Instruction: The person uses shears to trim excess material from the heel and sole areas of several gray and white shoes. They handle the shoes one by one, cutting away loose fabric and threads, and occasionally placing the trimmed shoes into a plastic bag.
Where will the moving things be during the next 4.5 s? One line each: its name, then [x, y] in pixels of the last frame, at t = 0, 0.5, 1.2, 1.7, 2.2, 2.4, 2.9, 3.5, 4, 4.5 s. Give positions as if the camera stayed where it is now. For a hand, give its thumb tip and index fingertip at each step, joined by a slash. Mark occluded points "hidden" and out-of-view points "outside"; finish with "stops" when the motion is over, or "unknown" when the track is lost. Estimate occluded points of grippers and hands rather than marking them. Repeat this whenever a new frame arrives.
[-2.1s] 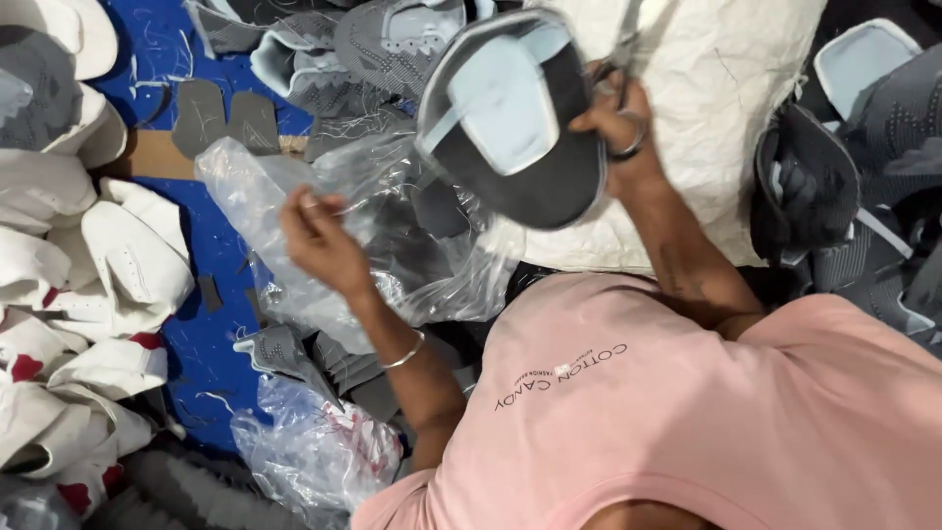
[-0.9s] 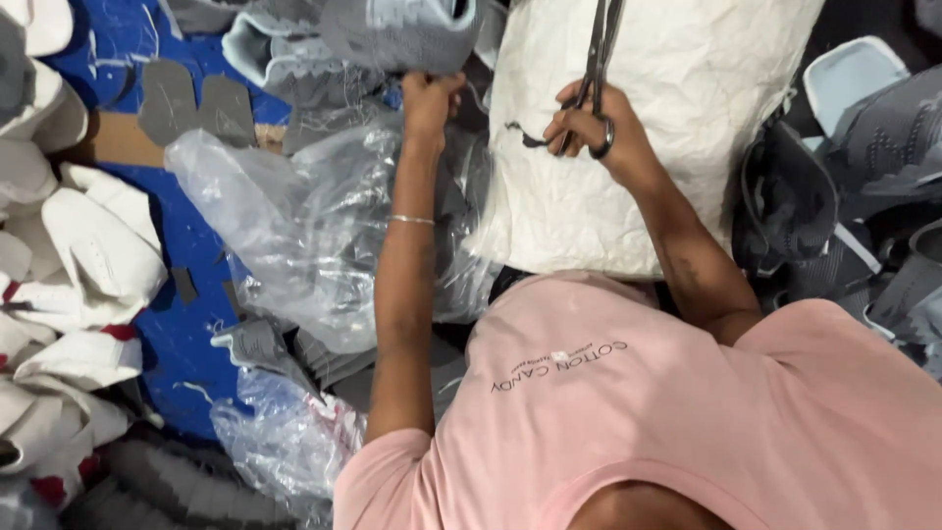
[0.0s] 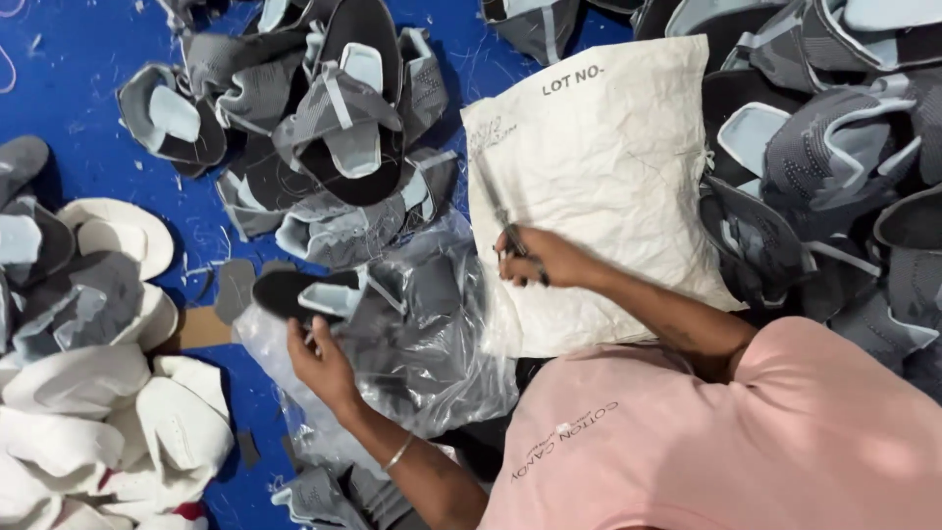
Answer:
metal shears with black handles: [505, 221] [537, 271] [563, 316] [460, 293] [437, 309] [439, 308] [447, 296] [366, 179] [337, 174] [364, 171]
gray knit shoe upper with pale blue tongue: [331, 302] [338, 313] [338, 313] [338, 313] [338, 313] [338, 313] [338, 313] [299, 287] [156, 290] [304, 242]
large clear plastic bag of gray pieces: [397, 353] [397, 353] [404, 369] [398, 382] [411, 373] [420, 368] [407, 380] [393, 376] stops
left hand: [322, 329]/[300, 321] [512, 363]/[487, 334] [561, 411]/[560, 395] [344, 359]/[315, 358] [389, 435]/[398, 420] [420, 431]/[434, 416] [348, 424]/[335, 423] [321, 272]/[304, 276] [197, 342]/[162, 341] [305, 263]/[299, 248]
right hand: [506, 264]/[502, 252] [545, 306]/[554, 289] [581, 348]/[595, 338] [465, 319]/[471, 293] [458, 323]/[455, 302] [458, 324]/[454, 302] [461, 317]/[460, 293] [375, 215]/[379, 197] [342, 205]/[339, 197] [359, 205]/[358, 170]

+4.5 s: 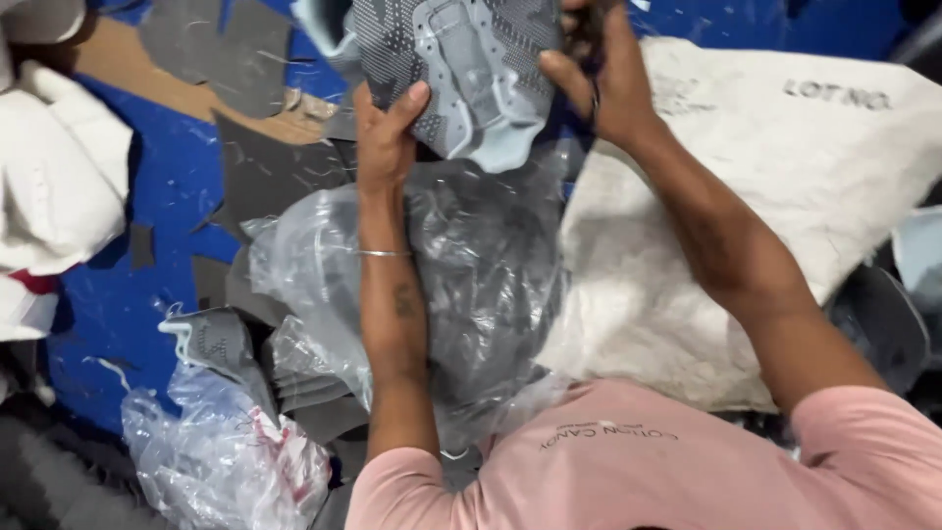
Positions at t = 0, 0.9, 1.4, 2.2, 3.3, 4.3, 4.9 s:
metal shears with black handles: [581, 22] [541, 66] [524, 85] [583, 67] [610, 109] [536, 94] [527, 89]
gray knit shoe upper with pale blue tongue: [459, 71] [450, 77] [490, 80] [482, 78] [555, 72] [448, 57] [445, 76]
left hand: [420, 90]/[418, 65] [349, 79]/[355, 58] [389, 85]/[398, 80] [379, 88]/[381, 70] [515, 104]/[461, 47] [403, 96]/[347, 54] [398, 102]/[363, 58]

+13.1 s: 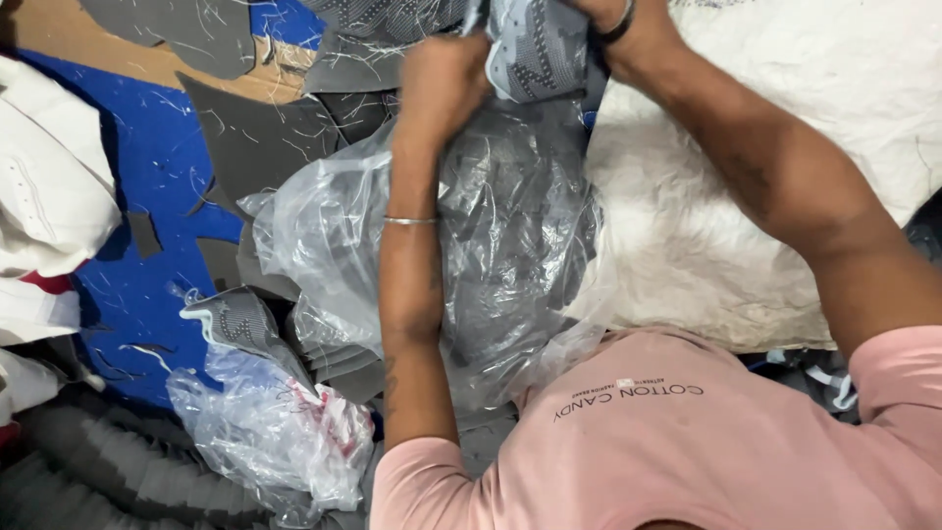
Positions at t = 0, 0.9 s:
left hand: [487, 49]/[474, 42] [352, 8]/[364, 17]

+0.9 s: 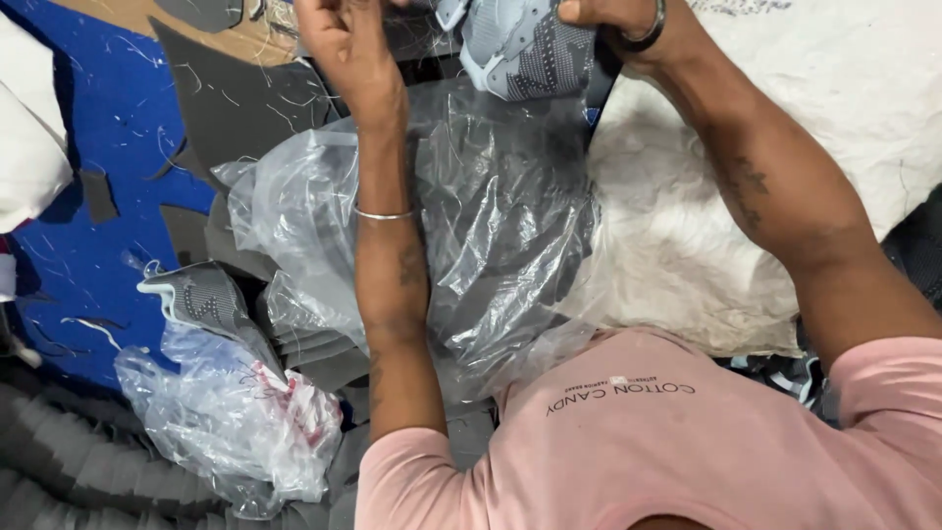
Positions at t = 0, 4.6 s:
metal shears with black handles: [648, 26] outside
gray knit shoe upper with pale blue tongue: [527, 47] [493, 34]
left hand: outside [600, 232]/[614, 204]
right hand: [569, 12]/[562, 10] outside

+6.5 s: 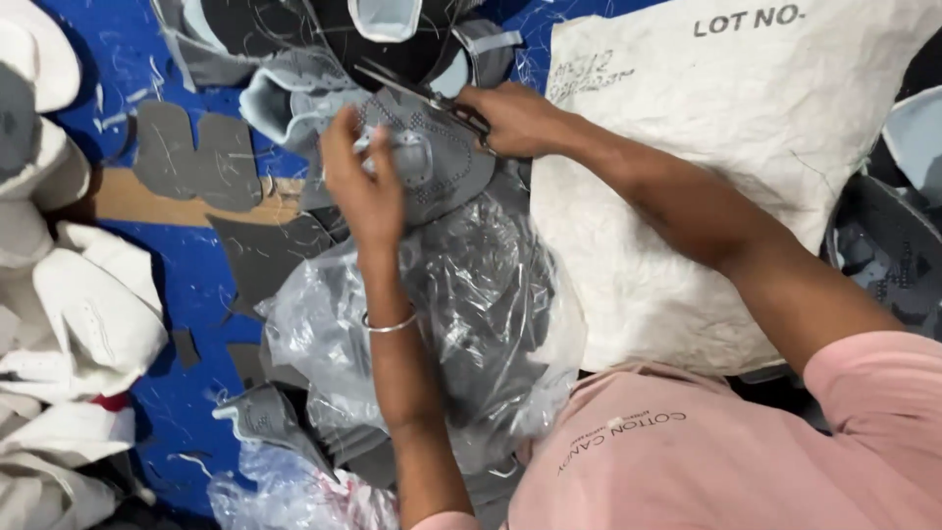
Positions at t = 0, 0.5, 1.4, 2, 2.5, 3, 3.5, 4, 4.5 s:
metal shears with black handles: [439, 102] [489, 72] [504, 97] [504, 109] [486, 92] [466, 130] [529, 116] [534, 117] [537, 117]
gray knit shoe upper with pale blue tongue: [412, 155] [432, 143] [439, 140] [452, 144] [375, 128] [382, 136] [446, 187] [467, 144] [447, 134]
left hand: [377, 128]/[351, 106] [396, 138]/[363, 142] [317, 137]/[294, 117] [373, 111]/[323, 93] [342, 139]/[313, 126] [360, 148]/[333, 134] [374, 147]/[376, 126] [420, 151]/[412, 106] [429, 139]/[396, 119]
right hand: [480, 146]/[456, 105] [502, 129]/[488, 97] [487, 128]/[493, 99] [486, 143]/[465, 104] [489, 151]/[489, 90] [500, 131]/[508, 123] [497, 141]/[508, 115] unknown

